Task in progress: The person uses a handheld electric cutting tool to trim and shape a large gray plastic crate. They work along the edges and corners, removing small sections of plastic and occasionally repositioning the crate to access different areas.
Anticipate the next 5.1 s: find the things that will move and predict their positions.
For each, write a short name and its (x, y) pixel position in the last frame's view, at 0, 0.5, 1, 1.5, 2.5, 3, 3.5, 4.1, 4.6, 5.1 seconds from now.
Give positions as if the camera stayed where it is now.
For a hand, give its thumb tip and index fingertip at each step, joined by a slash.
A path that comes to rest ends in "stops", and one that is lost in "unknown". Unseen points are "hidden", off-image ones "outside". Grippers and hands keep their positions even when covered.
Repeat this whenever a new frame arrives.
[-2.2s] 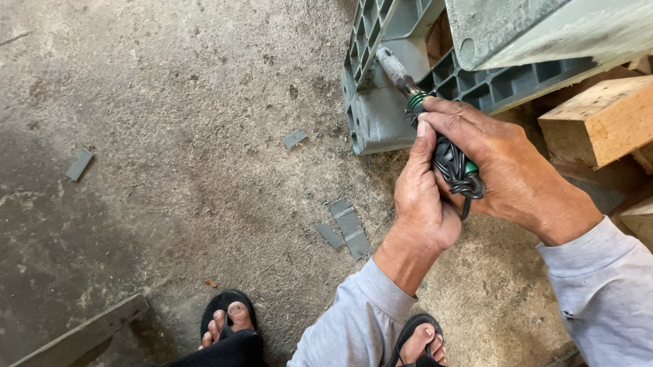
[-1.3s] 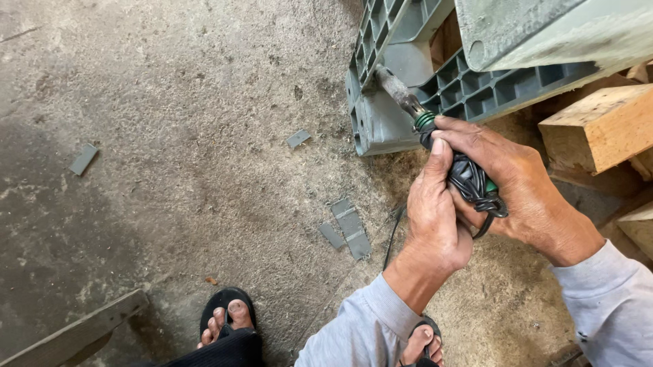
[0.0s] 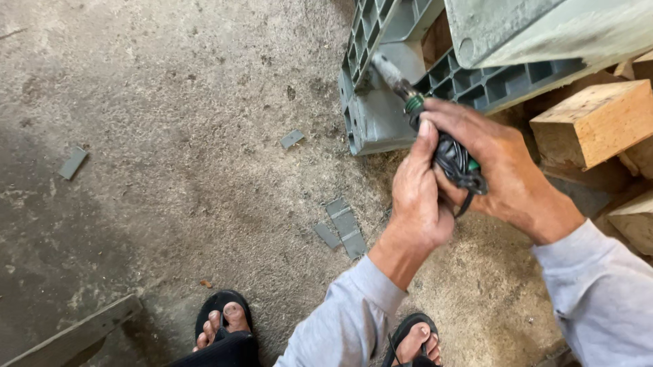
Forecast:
electric soldering iron with green collar: (414, 105) (415, 120) (416, 122) (416, 128) (416, 123) (414, 114) (412, 116) (413, 126) (413, 125) (413, 119)
left hand: (421, 128)/(451, 129) (423, 143)/(453, 141) (425, 144)/(453, 144) (428, 149)/(456, 150) (428, 145)/(454, 147) (419, 136)/(447, 136) (417, 138)/(444, 138) (423, 150)/(449, 150) (425, 150)/(453, 150) (420, 144)/(447, 141)
right hand: (425, 170)/(426, 112) (431, 192)/(427, 130) (435, 194)/(429, 133) (437, 202)/(428, 139) (438, 194)/(429, 134) (426, 191)/(424, 126) (426, 182)/(419, 126) (434, 199)/(427, 138) (429, 203)/(424, 137) (432, 201)/(424, 132)

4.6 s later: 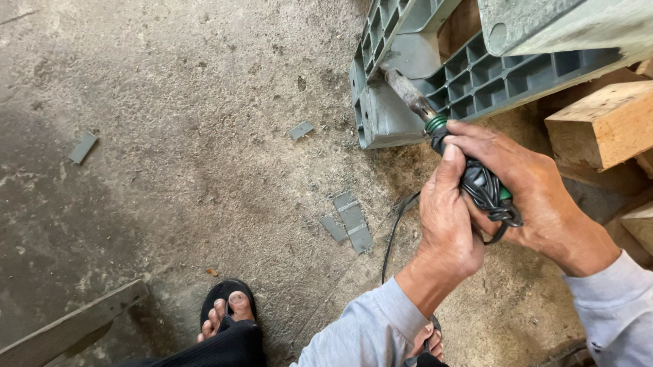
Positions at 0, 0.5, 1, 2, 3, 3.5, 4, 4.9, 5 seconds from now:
electric soldering iron with green collar: (436, 124) (435, 118) (438, 129) (437, 127) (438, 146) (434, 134) (423, 117) (428, 116) (430, 115)
left hand: (446, 150)/(476, 151) (441, 143)/(470, 141) (448, 156)/(477, 159) (443, 154)/(471, 154) (451, 172)/(478, 179) (444, 159)/(473, 157) (432, 142)/(461, 143) stops
right hand: (449, 205)/(448, 137) (451, 204)/(448, 132) (452, 208)/(449, 143) (454, 215)/(445, 143) (463, 223)/(454, 159) (453, 215)/(449, 146) (440, 195)/(435, 131) (446, 201)/(435, 130) (440, 202)/(439, 129)

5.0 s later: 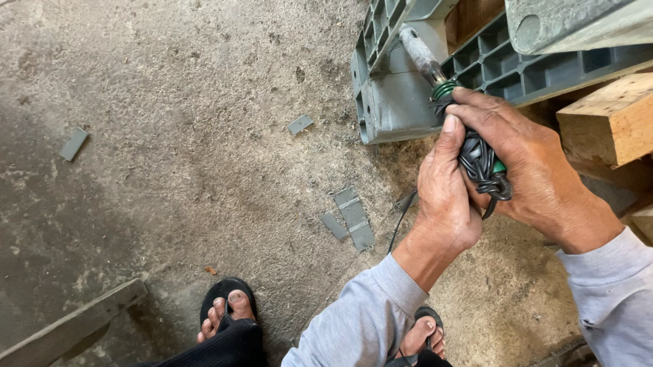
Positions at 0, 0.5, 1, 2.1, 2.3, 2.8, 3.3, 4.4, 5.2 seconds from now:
electric soldering iron with green collar: (444, 92) (444, 112) (452, 116) (451, 101) (442, 110) (444, 114) (435, 107) (431, 122) (434, 122)
left hand: (447, 120)/(475, 123) (455, 141)/(487, 141) (458, 143)/(486, 144) (453, 128)/(484, 132) (450, 133)/(484, 132) (453, 141)/(482, 137) (442, 131)/(473, 130) (446, 147)/(471, 149) (448, 147)/(472, 150)
right hand: (451, 186)/(454, 107) (455, 196)/(457, 127) (470, 215)/(461, 136) (461, 187)/(460, 118) (459, 190)/(454, 122) (459, 196)/(459, 128) (452, 191)/(452, 124) (453, 200)/(449, 136) (449, 210)/(450, 139)

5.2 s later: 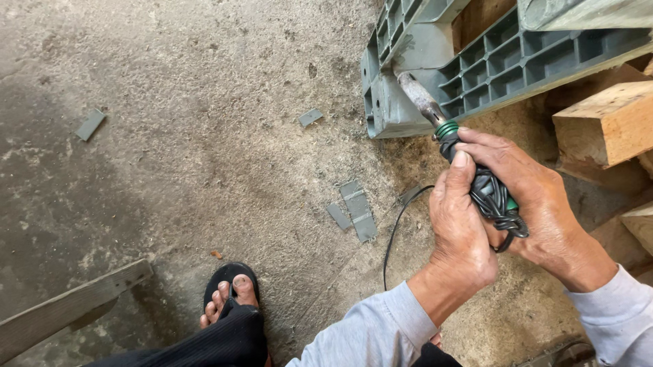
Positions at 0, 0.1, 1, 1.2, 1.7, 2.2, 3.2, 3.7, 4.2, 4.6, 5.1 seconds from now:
electric soldering iron with green collar: (446, 131) (448, 133) (465, 161) (468, 179) (466, 189) (465, 192) (468, 194) (462, 198) (464, 191) (472, 197) (457, 194)
left hand: (456, 156)/(479, 161) (460, 159)/(480, 166) (471, 192)/(492, 209) (481, 216)/(489, 230) (382, 169)/(387, 175) (387, 155)/(371, 127) (394, 151)/(375, 120) (391, 158)/(369, 126) (386, 152)/(365, 125) (389, 152)/(367, 125) (389, 152)/(370, 123)
right hand: (456, 213)/(460, 146) (456, 223)/(463, 148) (532, 202)/(497, 193) (485, 196)/(461, 213) (474, 205)/(466, 213) (484, 235)/(486, 202) (476, 231)/(475, 186) (467, 232)/(468, 191) (471, 221)/(476, 179) (494, 236)/(493, 197) (482, 212)/(470, 188)

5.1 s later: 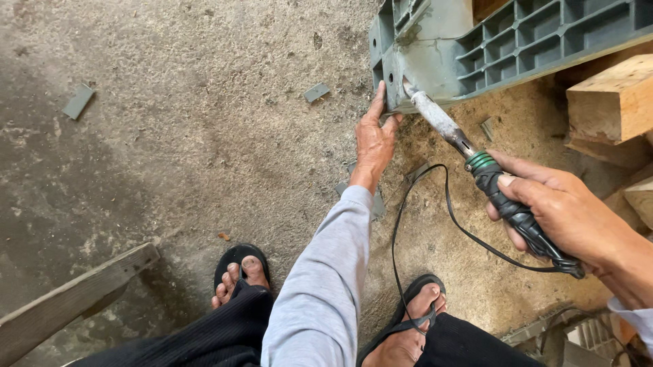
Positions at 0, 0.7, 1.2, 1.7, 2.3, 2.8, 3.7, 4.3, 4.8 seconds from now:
electric soldering iron with green collar: (479, 162) (485, 150) (484, 151) (489, 151) (489, 152) (488, 157) (480, 160) (475, 157) (473, 153)
right hand: (507, 183)/(492, 155) (510, 180)/(512, 143) (516, 171)/(500, 145) (529, 169)/(501, 143) (528, 169)/(498, 147) (534, 174)/(505, 150) (498, 185)/(492, 147) (496, 180)/(481, 147) (491, 176)/(488, 138)

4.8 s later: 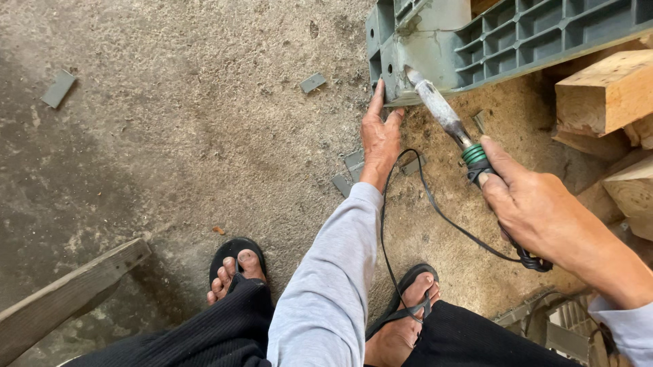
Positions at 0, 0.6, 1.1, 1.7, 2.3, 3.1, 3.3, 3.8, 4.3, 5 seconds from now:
electric soldering iron with green collar: (473, 155) (490, 146) (494, 144) (521, 188) (467, 205) (486, 181) (490, 183) (500, 171) (500, 158) (496, 163)
small gray plastic strip: (412, 164) (412, 164) (412, 164) (412, 164) (412, 164) (431, 180) (436, 183) (469, 215) (503, 246) (511, 236)
left hand: (400, 111)/(380, 78) (401, 108)/(382, 75) (401, 106)/(381, 75) (400, 114)/(385, 79) (445, 217)/(434, 193) (440, 201)/(424, 158) (442, 214)/(444, 180) (447, 232)/(454, 210) (492, 250)/(491, 238) (395, 202)/(401, 182)
right hand: (490, 179)/(489, 141) (512, 166)/(503, 136) (519, 162)/(501, 134) (530, 228)/(536, 183) (475, 247)/(482, 203) (506, 217)/(502, 177) (511, 217)/(502, 178) (514, 202)/(513, 161) (517, 188)/(510, 142) (511, 191)/(507, 151)

